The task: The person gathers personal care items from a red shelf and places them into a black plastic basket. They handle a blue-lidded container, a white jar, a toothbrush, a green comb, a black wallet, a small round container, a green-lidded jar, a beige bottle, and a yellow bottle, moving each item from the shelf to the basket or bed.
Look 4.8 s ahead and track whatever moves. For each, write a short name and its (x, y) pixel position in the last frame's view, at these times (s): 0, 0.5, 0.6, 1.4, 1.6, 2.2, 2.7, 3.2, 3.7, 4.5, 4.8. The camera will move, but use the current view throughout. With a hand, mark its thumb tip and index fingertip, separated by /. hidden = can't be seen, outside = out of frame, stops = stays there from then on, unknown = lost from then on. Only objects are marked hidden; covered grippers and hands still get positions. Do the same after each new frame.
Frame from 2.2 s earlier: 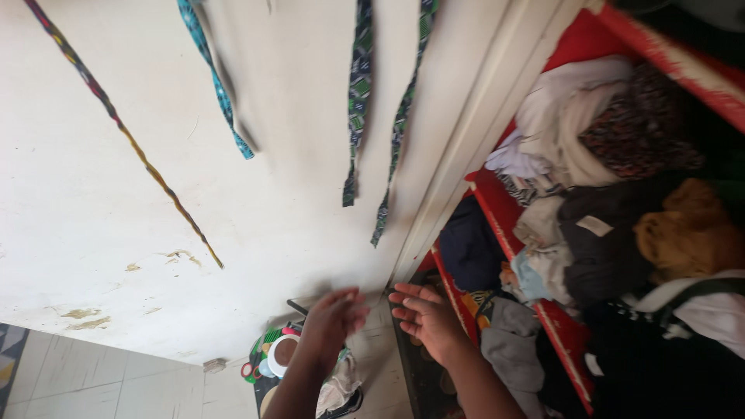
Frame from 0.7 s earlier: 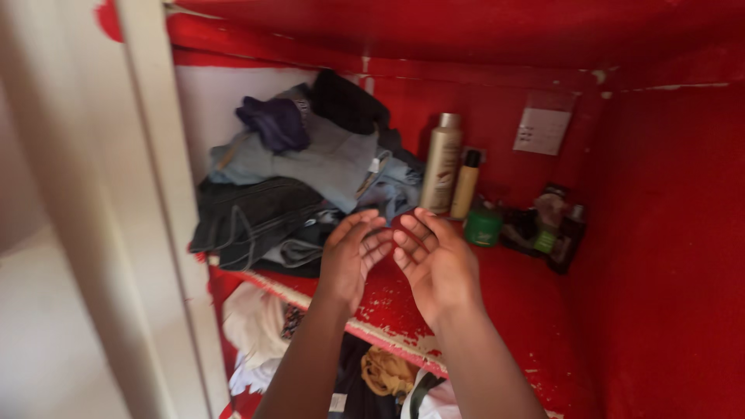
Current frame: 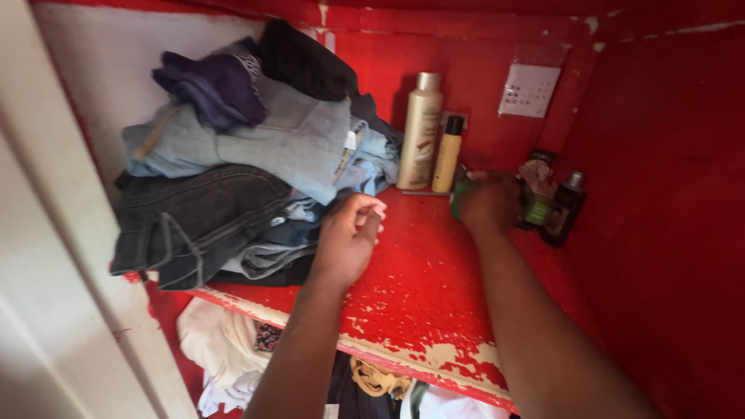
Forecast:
small green jar: (462, 199) (456, 201) (451, 201) (390, 203) (388, 202) (387, 211) (380, 210) (388, 215) stops
thin blue striped pencil: (424, 194) (424, 194) (424, 194) hidden hidden hidden hidden hidden hidden (402, 166) (389, 175)
left hand: (377, 212)/(379, 208) (378, 211)/(382, 207) (379, 214)/(382, 208) (400, 226)/(380, 172) (402, 228)/(380, 173) (401, 219)/(380, 183) (405, 225)/(363, 186) (410, 230)/(371, 180) (399, 237)/(369, 189) (401, 240)/(374, 188) (402, 240)/(379, 188)
right hand: (467, 192)/(476, 179) (453, 201)/(467, 184) (445, 194)/(461, 178) (409, 191)/(382, 177) (397, 197)/(379, 179) (414, 192)/(382, 184) (403, 206)/(411, 187) (405, 199)/(412, 185) (406, 200)/(417, 200) (413, 153)/(395, 143) (396, 170)/(383, 164)

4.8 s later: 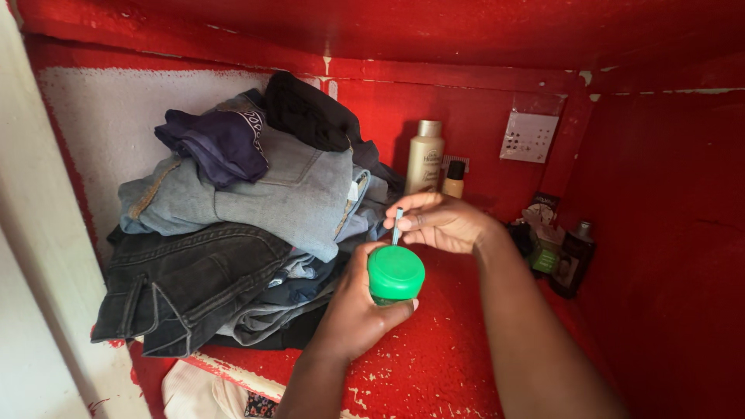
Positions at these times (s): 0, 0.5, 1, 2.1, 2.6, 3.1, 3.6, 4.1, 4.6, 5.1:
small green jar: (395, 276) (394, 282) (395, 276) (389, 267) (384, 266) (384, 267) (377, 271) (381, 274) (364, 328) (361, 392)
thin blue striped pencil: (397, 229) (382, 232) (377, 231) hidden (359, 221) (354, 224) (350, 228) (352, 251) (355, 282) (360, 327)
tall beige lotion bottle: (424, 166) (424, 166) (424, 166) (417, 180) (413, 181) (418, 193) (415, 209) (453, 259) (523, 402) outside
left hand: (412, 303)/(387, 244) (410, 308)/(395, 248) (411, 298)/(389, 242) (408, 287)/(377, 234) (404, 287)/(372, 233) (405, 285)/(371, 233) (398, 288)/(362, 237) (400, 287)/(363, 238) (388, 326)/(351, 279) (395, 381)/(340, 337)
right hand: (404, 223)/(391, 216) (395, 207)/(377, 203) (431, 192)/(426, 189) (424, 165)/(438, 132) (408, 145)/(429, 108) (412, 157)/(457, 120) (414, 181)/(458, 147) (445, 221)/(518, 190) (526, 270)/(639, 243) (639, 387)/outside

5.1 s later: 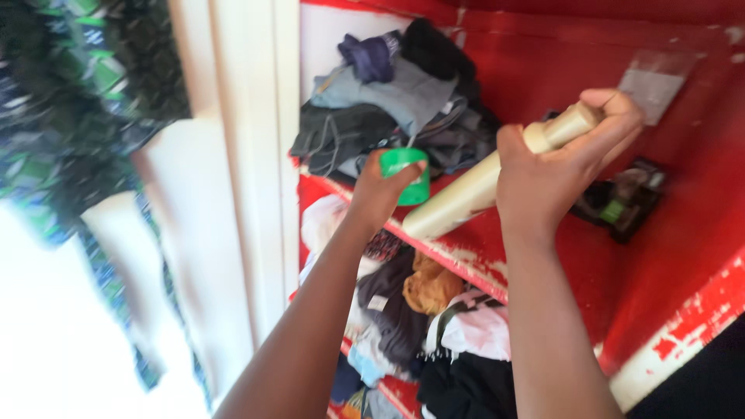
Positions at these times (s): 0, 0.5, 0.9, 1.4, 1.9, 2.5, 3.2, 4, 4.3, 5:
small green jar: (405, 176) (348, 219) outside outside outside outside hidden hidden hidden hidden
thin blue striped pencil: (412, 141) (352, 175) (168, 388) outside outside outside hidden hidden hidden hidden
tall beige lotion bottle: (489, 179) (430, 221) (297, 408) outside outside outside hidden hidden hidden hidden
left hand: (422, 163)/(402, 154) (365, 206)/(347, 192) outside/(162, 402) outside outside outside unknown
right hand: (517, 137)/(580, 108) (452, 184)/(500, 150) (259, 366)/(268, 310) outside outside outside unknown

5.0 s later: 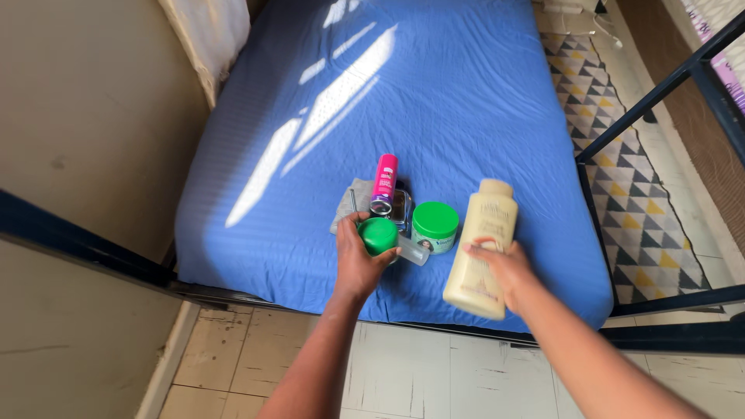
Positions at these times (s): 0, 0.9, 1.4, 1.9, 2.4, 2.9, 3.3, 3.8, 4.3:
small green jar: (378, 237) (392, 278) (392, 278) hidden hidden hidden hidden hidden hidden
thin blue striped pencil: (354, 206) (366, 275) outside hidden hidden hidden hidden hidden hidden
left hand: (399, 251)/(364, 216) (416, 304)/(385, 279) outside unknown
right hand: (466, 250)/(474, 244) (497, 330)/(487, 307) outside unknown

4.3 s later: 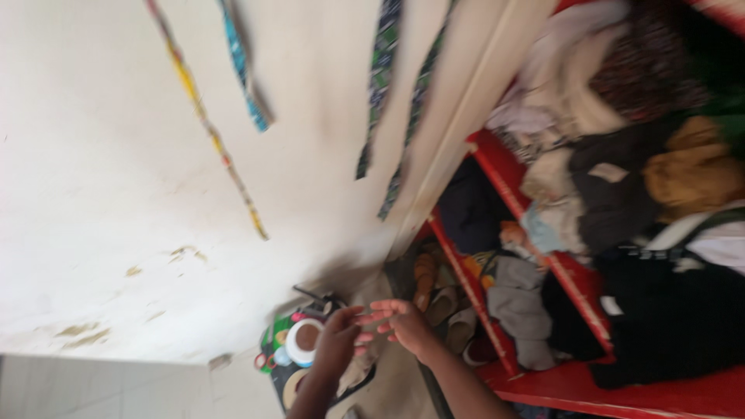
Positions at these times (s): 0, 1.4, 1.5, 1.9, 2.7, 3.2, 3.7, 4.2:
left hand: (358, 326)/(361, 310) outside outside outside outside outside outside outside
right hand: (391, 324)/(375, 309) outside outside outside outside outside outside outside

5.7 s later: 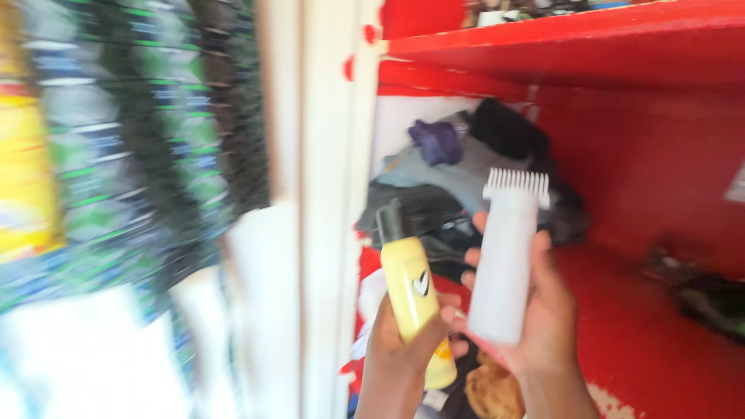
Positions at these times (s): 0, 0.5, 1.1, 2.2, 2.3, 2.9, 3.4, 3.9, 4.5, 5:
yellow spray can with black cap: (413, 297) outside outside outside outside outside outside outside outside outside
white applicator bottle with comb top: (506, 258) outside outside outside outside outside outside outside outside outside
left hand: (444, 312)/(431, 287) outside outside outside outside outside outside outside outside outside
right hand: (547, 241)/(490, 215) outside/(384, 410) outside outside outside outside outside outside outside outside

